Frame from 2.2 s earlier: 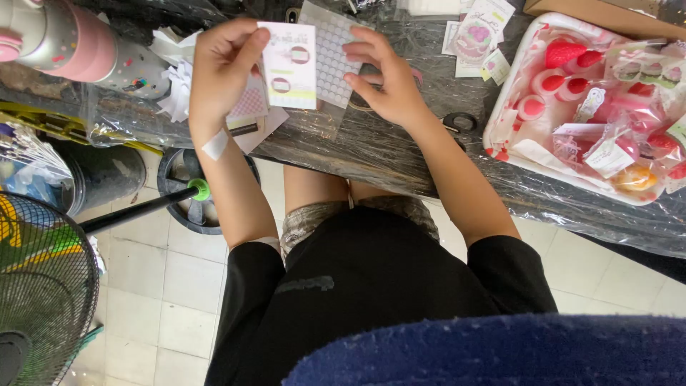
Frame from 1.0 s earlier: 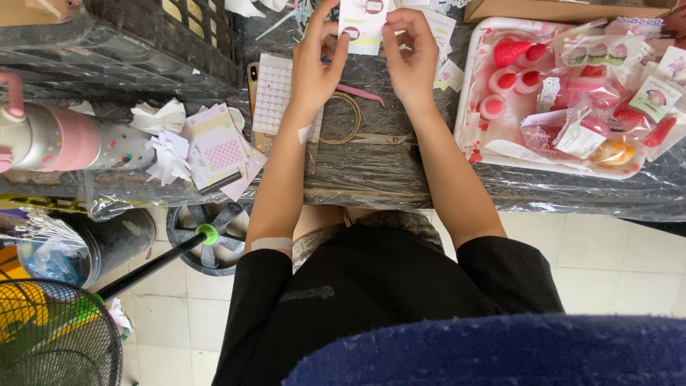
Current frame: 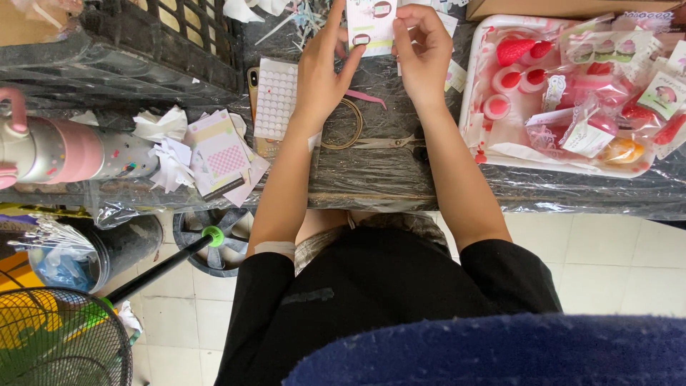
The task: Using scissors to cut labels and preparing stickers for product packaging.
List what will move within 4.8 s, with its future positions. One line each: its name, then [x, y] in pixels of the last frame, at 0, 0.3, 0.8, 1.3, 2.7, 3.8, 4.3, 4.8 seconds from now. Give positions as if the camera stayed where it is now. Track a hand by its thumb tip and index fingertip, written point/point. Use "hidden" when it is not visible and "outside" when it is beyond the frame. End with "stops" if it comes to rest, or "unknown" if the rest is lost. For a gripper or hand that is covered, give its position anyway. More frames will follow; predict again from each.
printed white label card: [372, 19] [374, 19] [372, 23] [342, 23] [335, 19] [325, 8] [344, 15] [352, 19]
black-handled scissors: [399, 143] [399, 143] [399, 143] [399, 143] [458, 142] [388, 61] [376, 70] [375, 72]
pink tweezers: [363, 96] [363, 96] [363, 96] [356, 95] [359, 82] stops
left hand: [363, 49]/outside [361, 46]/[339, 3] [351, 38]/[349, 11] [318, 20]/[327, 5] [325, 29]/[323, 15] [301, 20]/[314, 2] [327, 32]/[331, 13] [334, 36]/[339, 18]
right hand: [397, 23]/[397, 17] [399, 21]/[401, 13] [397, 22]/[405, 11] [377, 116]/[385, 99] [460, 146]/[452, 116] [387, 82]/[389, 56] [379, 95]/[378, 68] [381, 95]/[378, 69]

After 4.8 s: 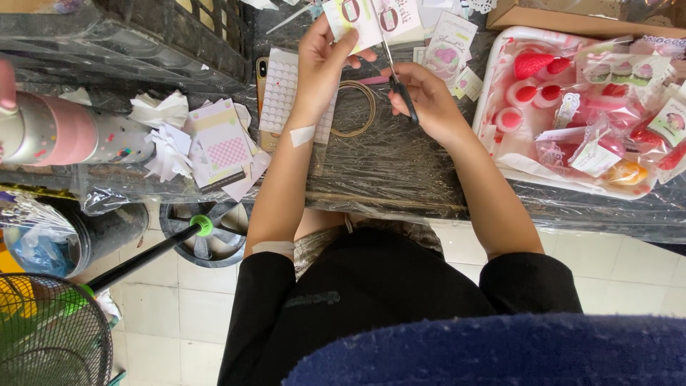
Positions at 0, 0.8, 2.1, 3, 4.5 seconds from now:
printed white label card: [371, 17] [372, 20] [374, 21] [375, 22] [330, 20]
left hand: [351, 32]/[357, 15] [353, 34]/[358, 18] [358, 36]/[363, 22] [359, 38]/[363, 25] [315, 17]/[329, 9]
right hand: [393, 96]/[391, 70] [394, 98]/[391, 71] [392, 101]/[390, 73] [392, 101]/[389, 74] [384, 107]/[397, 64]

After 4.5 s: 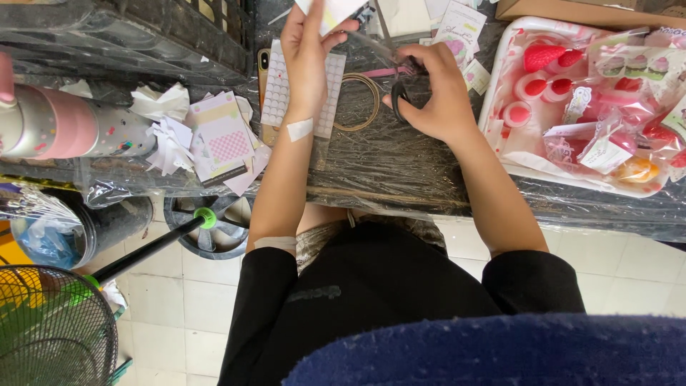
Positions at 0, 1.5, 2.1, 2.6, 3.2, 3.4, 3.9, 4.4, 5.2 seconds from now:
printed white label card: [332, 10] [416, 55] [418, 52] [418, 53] [415, 61] [416, 64] [419, 66] [419, 72] [413, 61]
black-handled scissors: [394, 62] [379, 105] stops
left hand: [317, 6]/outside [401, 66]/[404, 27] [399, 63]/[399, 38] [393, 57]/[396, 45] [394, 62]/[396, 51] [391, 63]/[394, 54] [394, 66]/[397, 56] [398, 72]/[401, 63] [390, 61]/[392, 55]
right hand: [388, 100]/[402, 55] [415, 72]/[409, 60] [419, 67]/[420, 48] [417, 66]/[422, 51] [425, 62]/[429, 51] [423, 69]/[432, 59] [424, 70]/[434, 62] [428, 65]/[437, 61] [429, 63]/[437, 58]

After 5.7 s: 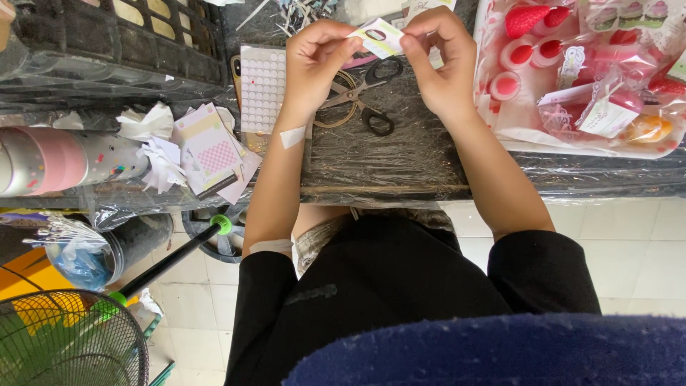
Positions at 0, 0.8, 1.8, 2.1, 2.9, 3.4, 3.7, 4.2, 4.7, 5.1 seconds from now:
printed white label card: [378, 38] [387, 50] [373, 29] [373, 26] [375, 33] [371, 39] [373, 35] [338, 20] [318, 18] [314, 18]
left hand: [354, 43]/[355, 34] [364, 51]/[366, 44] [347, 35]/[347, 28] [347, 33]/[348, 27] [355, 41]/[346, 33] [354, 37]/[354, 33] [351, 43]/[351, 44] [333, 25]/[331, 1] [309, 22]/outside [303, 21]/outside
right hand: [405, 39]/[410, 36] [401, 40]/[402, 33] [406, 29]/[408, 17] [392, 43]/[399, 29] [389, 42]/[400, 37] [402, 40]/[399, 54] [401, 41]/[415, 14] [377, 96]/[387, 75] [376, 133]/[368, 106] [384, 118]/[362, 65]

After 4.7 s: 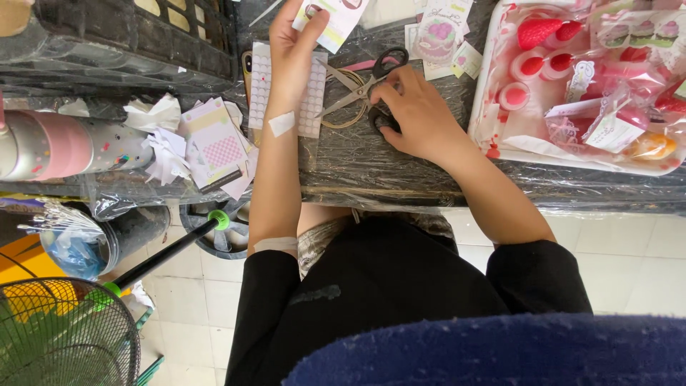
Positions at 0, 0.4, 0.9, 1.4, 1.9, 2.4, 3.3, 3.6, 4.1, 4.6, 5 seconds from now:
printed white label card: [332, 14] [328, 14] [319, 15] [323, 19] [351, 29] [357, 32] [355, 33] stops
black-handled scissors: [362, 92] [364, 99] [380, 103] [390, 74] [381, 78] stops
left hand: [324, 17]/outside [317, 16]/outside [307, 12]/outside [308, 16]/outside [338, 37]/[337, 7] [345, 38]/[342, 7] [347, 39]/[345, 13] [346, 37]/[348, 19] [349, 40]/[347, 23] stops
right hand: [383, 130]/[378, 102] [391, 116]/[374, 61] [403, 125]/[395, 95] [392, 105]/[389, 79] [389, 116]/[382, 91] [390, 118]/[381, 89] [388, 117]/[385, 89] [388, 119]/[384, 89] [387, 119]/[384, 89] [387, 118]/[382, 91] [388, 121]/[379, 93]

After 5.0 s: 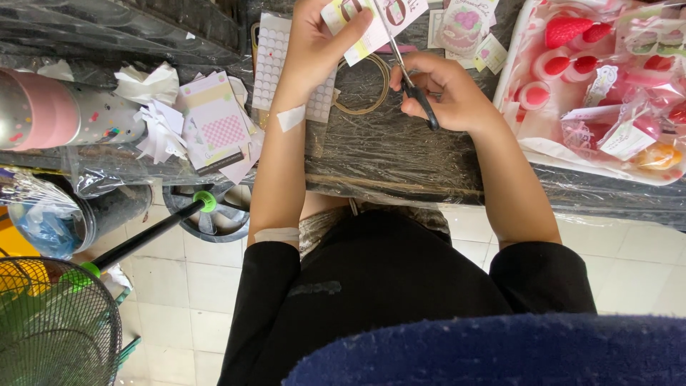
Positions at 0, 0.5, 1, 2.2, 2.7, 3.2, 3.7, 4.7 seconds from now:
printed white label card: [374, 18] [372, 19] [372, 19] [372, 20] [385, 28] [390, 32] [390, 31] [395, 24]
left hand: [366, 18]/[365, 5] [364, 19]/[363, 4] [364, 18]/[362, 6] [363, 18]/[360, 11] [375, 29]/[376, 16] [382, 34]/[382, 20] [382, 33]/[380, 17] [377, 20]/[379, 13]
right hand: [404, 112]/[395, 82] [399, 112]/[394, 83] [398, 108]/[394, 82] [396, 110]/[394, 83] [411, 115]/[400, 96] [413, 115]/[401, 92] [406, 113]/[401, 93] [402, 111]/[402, 87]

